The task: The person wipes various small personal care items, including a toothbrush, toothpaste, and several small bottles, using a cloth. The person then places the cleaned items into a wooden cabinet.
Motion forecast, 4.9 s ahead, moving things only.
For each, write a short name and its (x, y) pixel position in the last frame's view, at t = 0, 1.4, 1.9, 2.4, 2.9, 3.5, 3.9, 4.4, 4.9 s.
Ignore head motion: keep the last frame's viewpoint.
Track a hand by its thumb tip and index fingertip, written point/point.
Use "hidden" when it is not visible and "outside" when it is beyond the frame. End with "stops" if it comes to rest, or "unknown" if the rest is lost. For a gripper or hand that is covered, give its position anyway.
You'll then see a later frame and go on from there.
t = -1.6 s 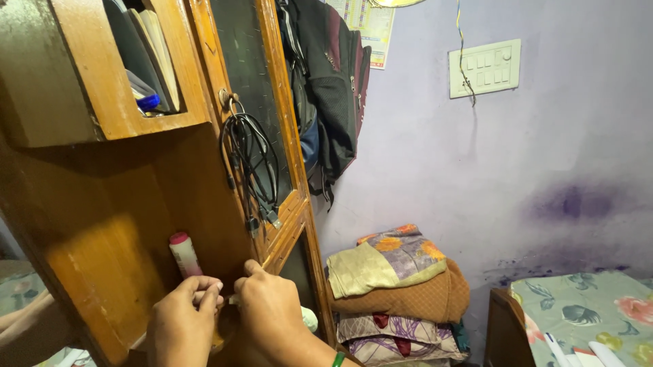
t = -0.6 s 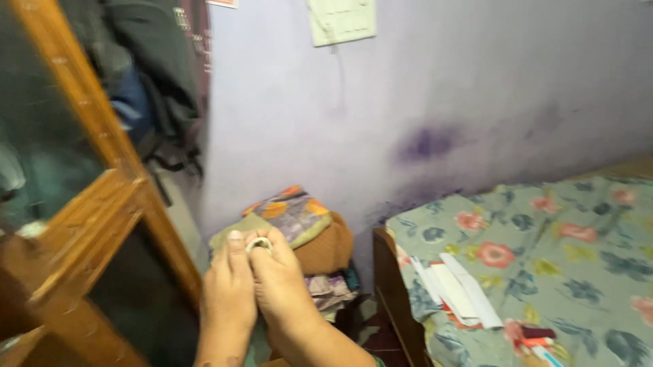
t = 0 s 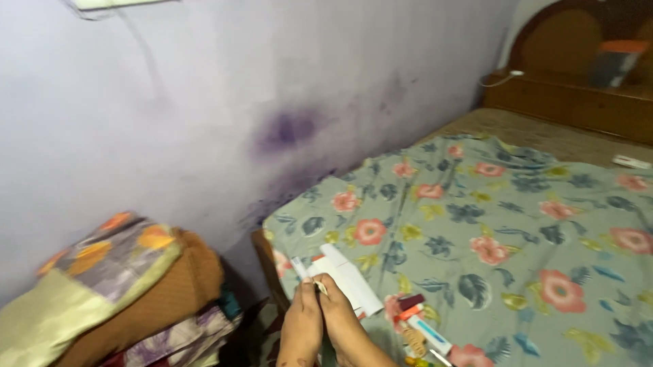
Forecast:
pale cream and green cloth: (320, 287) hidden hidden (340, 301) (125, 360) hidden hidden hidden hidden
oil bottle with orange cap: (416, 361) hidden (401, 357) (342, 331) (74, 342) hidden hidden hidden hidden
left hand: (305, 283)/(309, 284) (384, 287)/(392, 304) (382, 304)/(382, 312) (328, 287)/(324, 292) (100, 328)/(90, 332) unknown
right hand: (314, 287)/(308, 291) outside outside/(403, 349) (332, 308)/(336, 296) outside unknown

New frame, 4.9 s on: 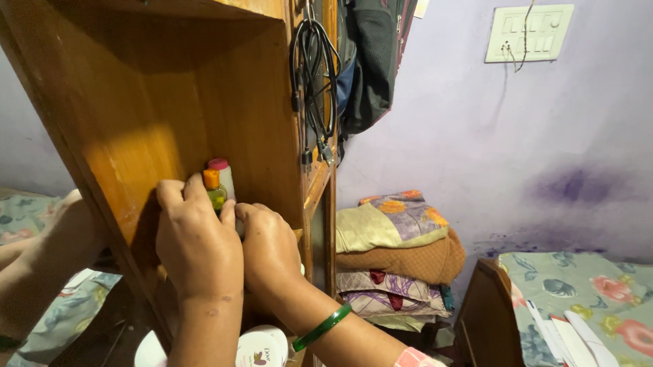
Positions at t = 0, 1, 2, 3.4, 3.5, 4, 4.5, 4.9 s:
pale cream and green cloth: (240, 225) (242, 232) (395, 215) hidden hidden hidden outside outside
oil bottle with orange cap: (215, 194) (211, 208) stops
left hand: (230, 204)/(200, 181) (223, 223)/(205, 205) (389, 207)/(380, 195) outside outside outside outside outside/(604, 360)
right hand: (232, 226)/(235, 220) (231, 232)/(234, 222) (412, 218)/(387, 220) outside outside outside outside outside

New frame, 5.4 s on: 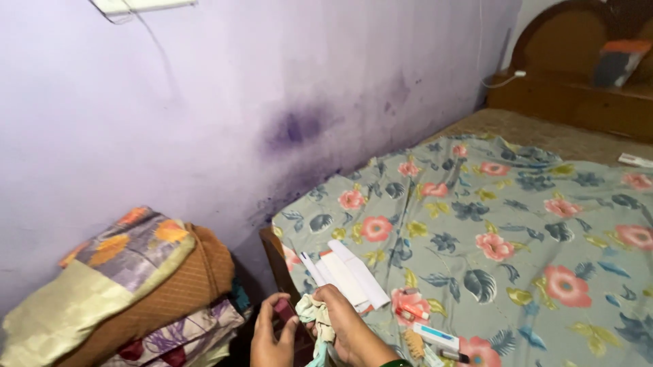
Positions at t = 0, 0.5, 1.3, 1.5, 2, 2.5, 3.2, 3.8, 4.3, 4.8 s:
pale cream and green cloth: (315, 316) (254, 346) outside outside hidden hidden hidden hidden hidden hidden
maroon rectangular container: (285, 310) (229, 339) outside hidden hidden hidden hidden hidden hidden hidden
left hand: (297, 317)/(285, 294) (244, 346)/(229, 316) outside outside unknown
right hand: (317, 295)/(311, 298) (243, 319)/(241, 318) outside unknown

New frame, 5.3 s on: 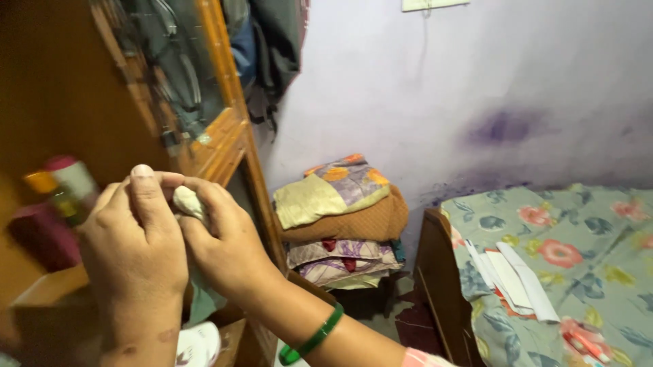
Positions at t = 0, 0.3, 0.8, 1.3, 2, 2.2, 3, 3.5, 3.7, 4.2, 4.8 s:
pale cream and green cloth: (189, 204) (353, 203) hidden hidden hidden hidden (547, 280) (454, 223) (400, 204) (259, 194) (156, 205)
orange lip balm tube: (586, 342) (586, 342) (586, 342) (586, 342) (586, 342) (578, 359) (542, 258) (448, 199) (398, 174) (232, 161) (111, 176)
left hand: (141, 169)/(167, 185) (337, 170)/(344, 182) (537, 231)/(527, 243) (529, 299)/(541, 319) (523, 309)/(536, 331) (513, 315)/(526, 338) (511, 281)/(505, 280) (434, 216)/(426, 210) (388, 191)/(373, 185) (241, 181)/(221, 177) (135, 196)/(104, 204)
right hand: (184, 218)/(171, 186) (346, 205)/(338, 184) (515, 259)/(518, 244) outside/(572, 343) (582, 366)/(570, 362) outside (538, 283)/(537, 273) (444, 222)/(445, 219) (390, 207)/(386, 204) (239, 193)/(242, 190) (145, 216)/(147, 194)

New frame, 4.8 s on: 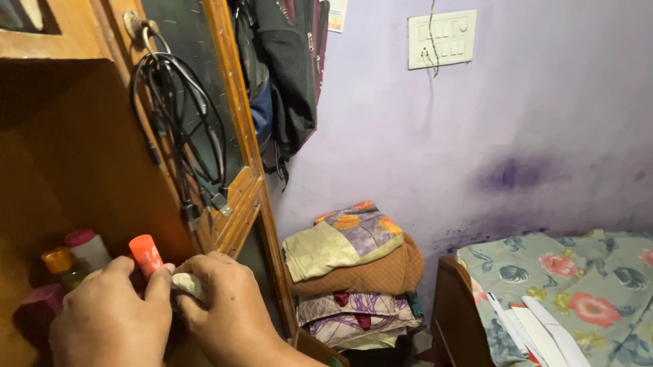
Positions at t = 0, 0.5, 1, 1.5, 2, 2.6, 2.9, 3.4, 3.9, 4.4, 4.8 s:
pale cream and green cloth: (190, 285) (173, 300) (177, 300) (172, 303) (170, 302) (308, 291) (465, 285) hidden hidden hidden outside
orange lip balm tube: (147, 257) (141, 274) (149, 272) (145, 269) (139, 266) (137, 284) stops
left hand: (165, 271)/(134, 280) (153, 286)/(136, 289) (161, 293)/(138, 280) (157, 295)/(128, 283) (150, 292)/(137, 292) (274, 272)/(264, 268) (435, 267)/(423, 258) (589, 345)/(561, 317) (599, 357)/outside outside outside
right hand: (178, 299)/(181, 274) (164, 305)/(164, 293) (166, 308)/(165, 286) (159, 306)/(159, 290) (168, 309)/(158, 289) (297, 304)/(291, 267) (454, 287)/(457, 258) outside/(607, 343) outside outside outside

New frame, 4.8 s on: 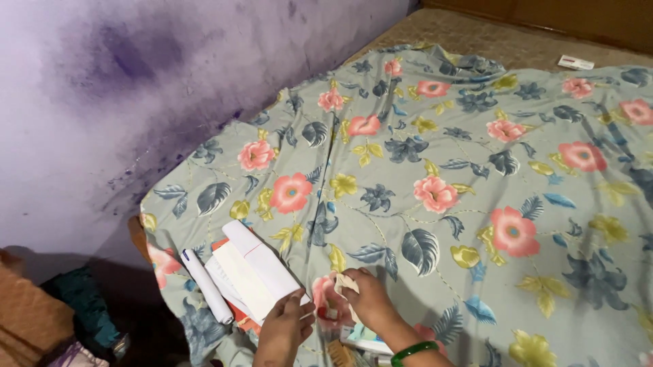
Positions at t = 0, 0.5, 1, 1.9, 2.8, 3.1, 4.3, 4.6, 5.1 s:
pale cream and green cloth: (347, 285) (353, 333) (311, 361) outside hidden hidden hidden hidden hidden
small silvery mauve tube: (332, 298) (331, 327) (327, 361) outside hidden hidden hidden hidden hidden
left hand: (293, 294)/(303, 291) (328, 321)/(326, 315) (325, 362)/(320, 359) outside unknown
right hand: (344, 289)/(342, 275) (341, 342)/(332, 323) outside/(386, 365) outside unknown

